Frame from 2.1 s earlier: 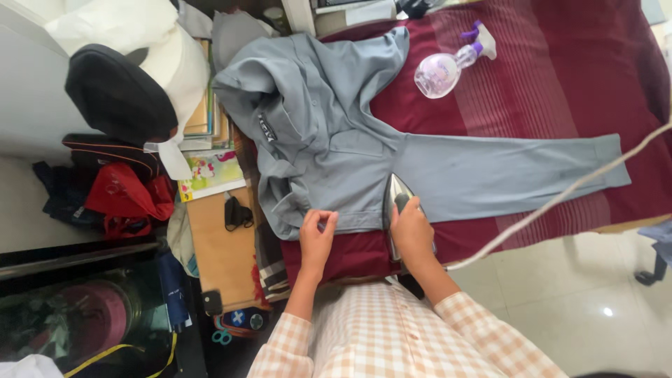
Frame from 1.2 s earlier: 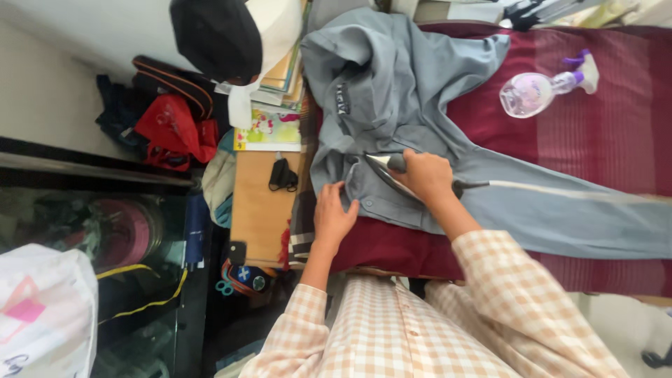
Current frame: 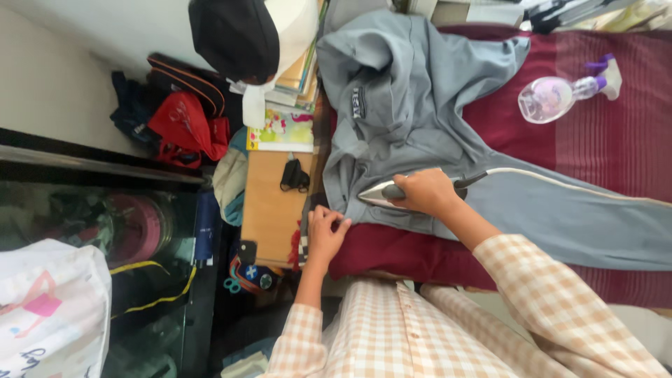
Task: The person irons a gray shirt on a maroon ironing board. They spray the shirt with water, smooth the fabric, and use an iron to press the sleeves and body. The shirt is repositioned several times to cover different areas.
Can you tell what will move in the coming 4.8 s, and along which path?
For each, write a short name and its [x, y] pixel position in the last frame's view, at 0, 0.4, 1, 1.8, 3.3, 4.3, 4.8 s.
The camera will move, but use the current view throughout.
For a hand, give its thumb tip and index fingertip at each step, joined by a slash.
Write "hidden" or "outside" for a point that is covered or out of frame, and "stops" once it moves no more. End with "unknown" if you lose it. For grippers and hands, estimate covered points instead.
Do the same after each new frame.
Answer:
steam iron: [399, 194] [433, 180] [405, 177] [474, 230] [484, 229] [482, 196] [472, 216]
left hand: [348, 221]/[340, 217] [354, 210]/[339, 213] [356, 210]/[341, 215] [354, 206]/[339, 209] [353, 208]/[337, 211] [425, 211]/[429, 185] [425, 210]/[429, 183]
right hand: [389, 194]/[400, 179] [423, 189]/[441, 177] [396, 184]/[410, 174] [465, 237]/[482, 231] [476, 230]/[495, 223] [491, 179]/[498, 192] [483, 185]/[476, 202]

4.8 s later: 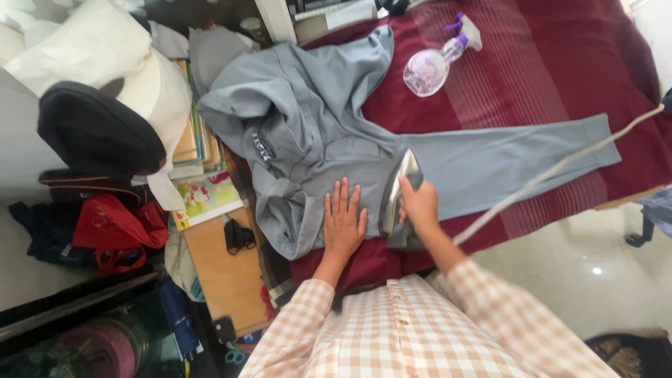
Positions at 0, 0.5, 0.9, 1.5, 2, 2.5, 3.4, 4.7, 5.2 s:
steam iron: [405, 196] [404, 188] [405, 183] [447, 157] [448, 149] [466, 174] [541, 149] [513, 163] [623, 125]
left hand: [365, 210]/[356, 185] [365, 210]/[357, 185] [367, 210]/[358, 183] [368, 209]/[362, 183] [368, 209]/[361, 184] [391, 193]/[373, 170] [438, 181]/[415, 161] [447, 145]/[432, 128] [444, 142]/[431, 125]
right hand: [401, 166]/[403, 183] [399, 167]/[407, 182] [403, 168]/[416, 176] [432, 154]/[458, 143] [433, 151]/[455, 139] [458, 183]/[478, 173] [530, 149]/[543, 135] [502, 170]/[514, 158] [601, 124]/[619, 115]

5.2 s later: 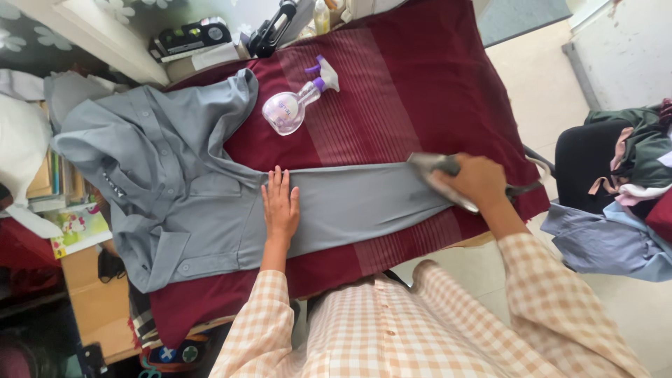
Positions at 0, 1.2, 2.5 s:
steam iron: [449, 178] [434, 131] [433, 16]
clear spray bottle with purple nozzle: [291, 107] [382, 44] [366, 15]
left hand: [295, 188]/[285, 170] [395, 52]/[372, 24] [292, 150]/[288, 140]
right hand: [428, 177]/[449, 167] [418, 130]/[438, 123] [463, 15]/[451, 11]

